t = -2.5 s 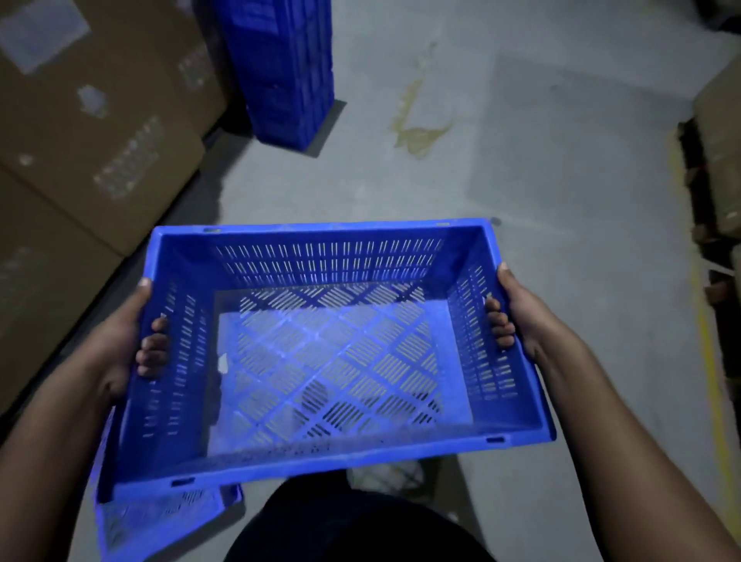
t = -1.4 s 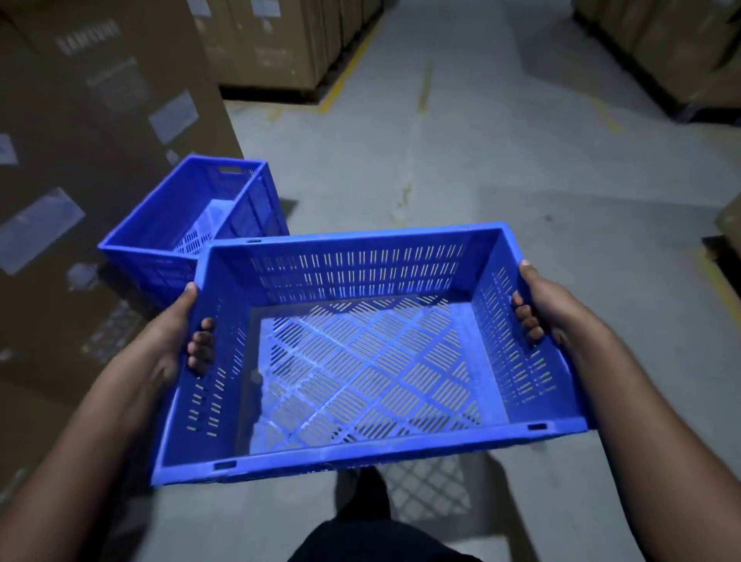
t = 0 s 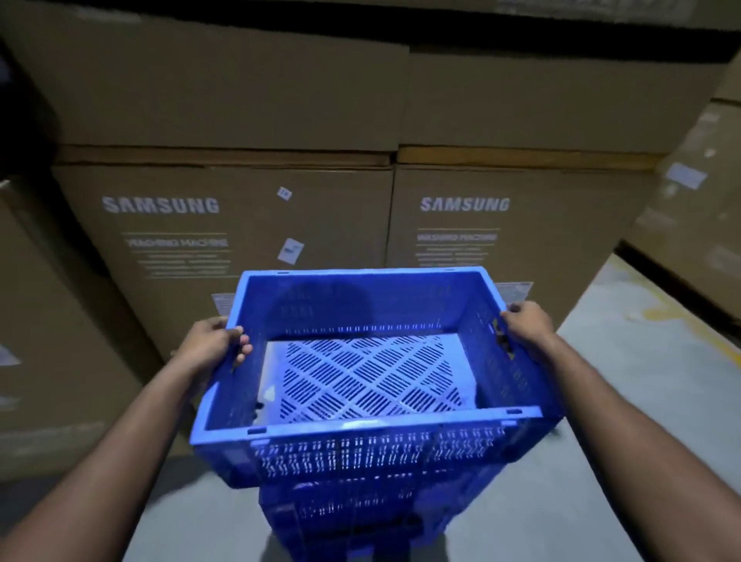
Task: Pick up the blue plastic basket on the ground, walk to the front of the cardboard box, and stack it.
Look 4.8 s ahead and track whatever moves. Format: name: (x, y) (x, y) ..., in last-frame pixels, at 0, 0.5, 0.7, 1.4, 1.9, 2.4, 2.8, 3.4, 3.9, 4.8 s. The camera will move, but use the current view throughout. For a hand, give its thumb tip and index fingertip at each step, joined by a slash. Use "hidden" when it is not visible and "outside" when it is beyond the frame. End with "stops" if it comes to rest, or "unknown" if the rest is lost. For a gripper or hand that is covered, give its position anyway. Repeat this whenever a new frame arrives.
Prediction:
blue plastic basket: (370, 371) (381, 375) (396, 365) (384, 367) (384, 368) (390, 370) (383, 375) (394, 381) (399, 386) (400, 389)
left hand: (239, 334)/(245, 333) (261, 350)/(251, 344) (346, 403)/(324, 377) (364, 405)/(328, 358) (368, 402)/(323, 359) (371, 414)/(325, 368) (366, 421)/(321, 376) (392, 428)/(346, 382) (389, 439)/(345, 391) (369, 462)/(342, 423)
right hand: (502, 323)/(497, 331) (479, 331)/(492, 317) (438, 387)/(431, 348) (419, 415)/(426, 378) (419, 409)/(426, 369) (424, 413)/(432, 369) (422, 419)/(434, 372) (438, 418)/(443, 372) (435, 432)/(444, 390) (416, 454)/(429, 416)

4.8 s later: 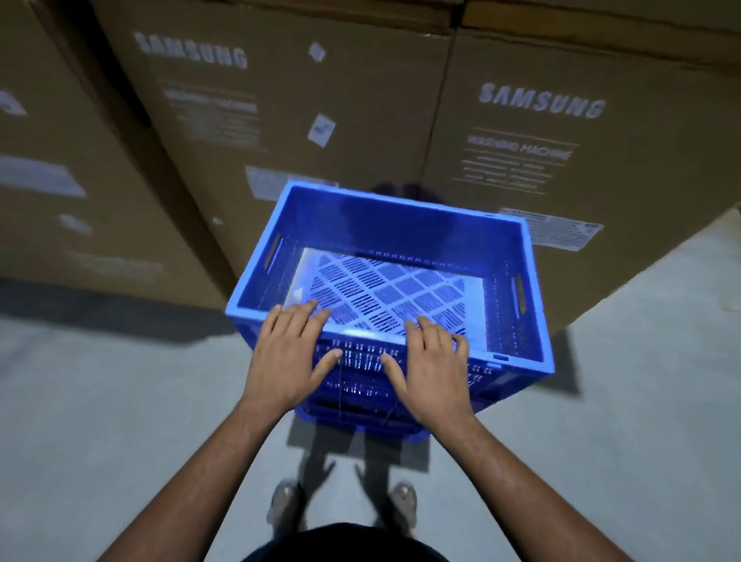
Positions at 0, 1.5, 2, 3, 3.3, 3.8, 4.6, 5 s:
left hand: (339, 347)/(325, 308) outside outside outside outside outside outside outside
right hand: (386, 354)/(414, 326) outside outside outside outside outside outside outside

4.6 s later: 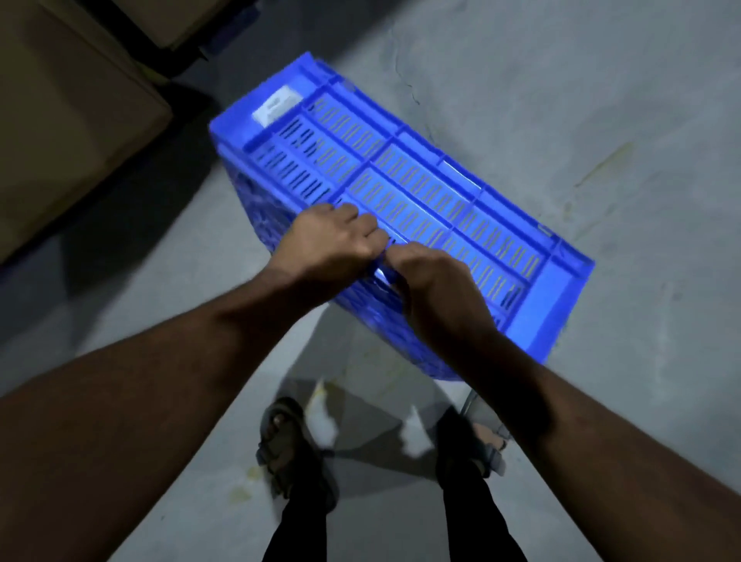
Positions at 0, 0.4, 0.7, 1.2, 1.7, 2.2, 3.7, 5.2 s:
blue plastic basket with white-marked corner: (394, 220) (377, 269) (373, 265) (385, 275) (383, 276) (382, 286) hidden hidden
left hand: (365, 255)/(360, 254) (413, 342)/(402, 311) (342, 283)/(327, 200) (367, 320)/(353, 307) (368, 358)/(371, 356) (285, 312)/(242, 294) unknown
right hand: (398, 279)/(390, 269) (418, 319)/(410, 314) (375, 274)/(376, 187) (410, 334)/(414, 286) (402, 358)/(402, 353) (463, 268)/(499, 252) unknown

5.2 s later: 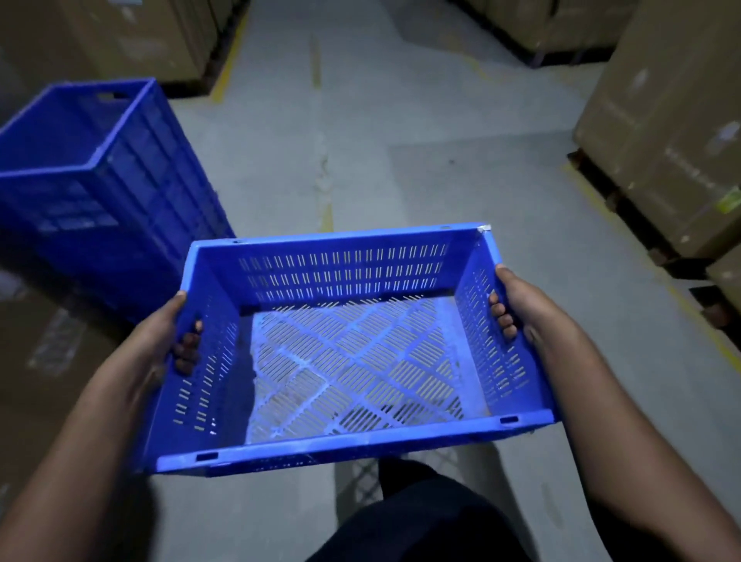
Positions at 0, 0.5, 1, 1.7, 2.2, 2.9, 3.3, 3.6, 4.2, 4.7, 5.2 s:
blue plastic basket with white-marked corner: (353, 350) (248, 82) outside (14, 62) (23, 25) (36, 40) (37, 44) (43, 44) (43, 44) (51, 34) (50, 42)
left hand: (188, 289)/(198, 329) (90, 14)/(107, 47) outside outside (36, 32)/outside (39, 48)/outside (37, 53)/outside (33, 63)/outside (31, 56)/outside (51, 56)/(7, 66) (47, 54)/outside
right hand: (495, 263)/(494, 299) (364, 1)/(364, 26) outside (44, 4)/(40, 12) (67, 24)/(39, 31) (60, 30)/(53, 35) (62, 38)/(38, 28) (76, 44)/(53, 30) (70, 39)/(42, 30) (91, 9)/(57, 32) (81, 41)/(71, 34)

